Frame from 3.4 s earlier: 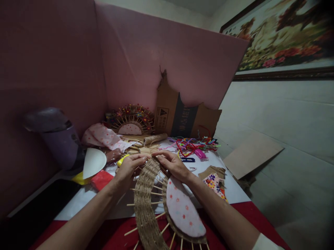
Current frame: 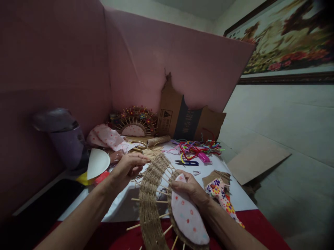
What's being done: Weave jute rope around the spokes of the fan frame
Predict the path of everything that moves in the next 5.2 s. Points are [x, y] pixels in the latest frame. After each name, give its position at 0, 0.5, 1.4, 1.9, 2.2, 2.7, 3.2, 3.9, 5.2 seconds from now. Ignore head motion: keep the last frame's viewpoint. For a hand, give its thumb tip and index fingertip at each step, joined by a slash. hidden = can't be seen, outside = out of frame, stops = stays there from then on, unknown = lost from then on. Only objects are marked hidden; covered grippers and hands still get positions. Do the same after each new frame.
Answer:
left hand: [147, 162]/[149, 161] [150, 166]/[150, 165] [151, 165]/[149, 168] [150, 165]/[151, 166] [151, 165]/[149, 167] [150, 162]/[148, 164] [149, 158]/[146, 162] [150, 159]/[151, 154] [151, 163]/[150, 166]
right hand: [174, 183]/[170, 176] [174, 181]/[171, 176] [175, 178]/[176, 175] [179, 174]/[179, 173] [178, 173]/[180, 174] [178, 173]/[180, 174] [177, 175]/[179, 175] [178, 178]/[175, 174] [175, 180]/[174, 176]

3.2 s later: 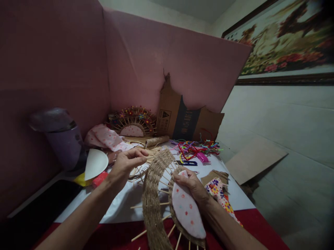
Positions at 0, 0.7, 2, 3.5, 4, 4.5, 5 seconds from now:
left hand: [147, 158]/[144, 162] [149, 159]/[150, 154] [150, 163]/[149, 166] [152, 163]/[154, 165] [148, 159]/[155, 162] [149, 162]/[155, 161] [154, 164]/[153, 167]

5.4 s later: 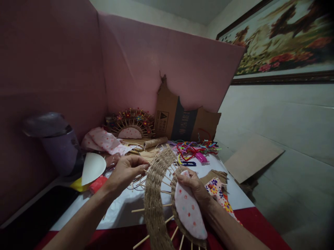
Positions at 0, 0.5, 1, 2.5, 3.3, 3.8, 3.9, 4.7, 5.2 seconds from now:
jute-woven fan frame with pink dotted center: [170, 202] [170, 202] [169, 203] [172, 199] stops
left hand: [151, 166]/[151, 167] [148, 163]/[147, 165] [149, 168]/[153, 169] [148, 167]/[150, 168] [149, 168]/[152, 170] [149, 169]/[152, 169] [149, 171]/[151, 170] [145, 171]/[147, 170] [150, 180]/[150, 180]
right hand: [179, 175]/[180, 174] [178, 176]/[179, 175] [177, 177]/[177, 175] [181, 171]/[185, 173] [180, 170]/[184, 172] [183, 167]/[187, 170] [183, 167]/[187, 171] [184, 167]/[189, 172] [185, 167]/[190, 174]

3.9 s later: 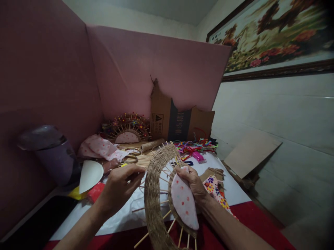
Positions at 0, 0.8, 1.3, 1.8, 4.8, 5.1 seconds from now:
jute-woven fan frame with pink dotted center: [168, 197] [169, 197] [168, 198] [168, 196] [172, 187] [172, 187]
left hand: [142, 175]/[145, 174] [139, 176]/[142, 174] [144, 183]/[145, 184] [144, 186]/[147, 187] [145, 191]/[149, 191] [145, 191]/[150, 190]
right hand: [177, 168]/[182, 171] [178, 168]/[183, 173] [179, 167]/[184, 174] [178, 166]/[184, 171] [189, 162]/[191, 165] [188, 162]/[190, 163]

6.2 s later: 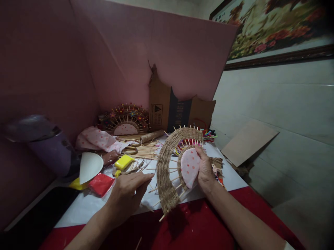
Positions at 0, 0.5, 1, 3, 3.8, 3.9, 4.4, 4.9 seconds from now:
jute-woven fan frame with pink dotted center: [177, 167] [178, 166] [181, 157] [186, 150] [187, 151] [188, 151] [186, 149] [186, 153]
left hand: [148, 182]/[154, 179] [151, 185]/[158, 185] [154, 184]/[153, 195] [154, 188]/[160, 184] [157, 189]/[161, 188] [158, 190]/[161, 189] [159, 191]/[162, 190] [157, 188]/[159, 186]
right hand: [197, 146]/[195, 151] [196, 147]/[192, 152] [201, 146]/[197, 151] [206, 144]/[202, 148] [205, 143]/[201, 147] [205, 143]/[202, 147] [208, 143]/[207, 147] [205, 144]/[202, 149]

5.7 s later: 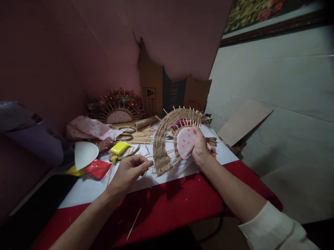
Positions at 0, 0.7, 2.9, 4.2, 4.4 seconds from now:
jute-woven fan frame with pink dotted center: [176, 138] [175, 139] hidden [171, 151] [171, 152]
left hand: [153, 162]/[148, 169] [153, 162]/[151, 167] [149, 164]/[149, 165] [146, 158]/[138, 168] [148, 160]/[142, 167]

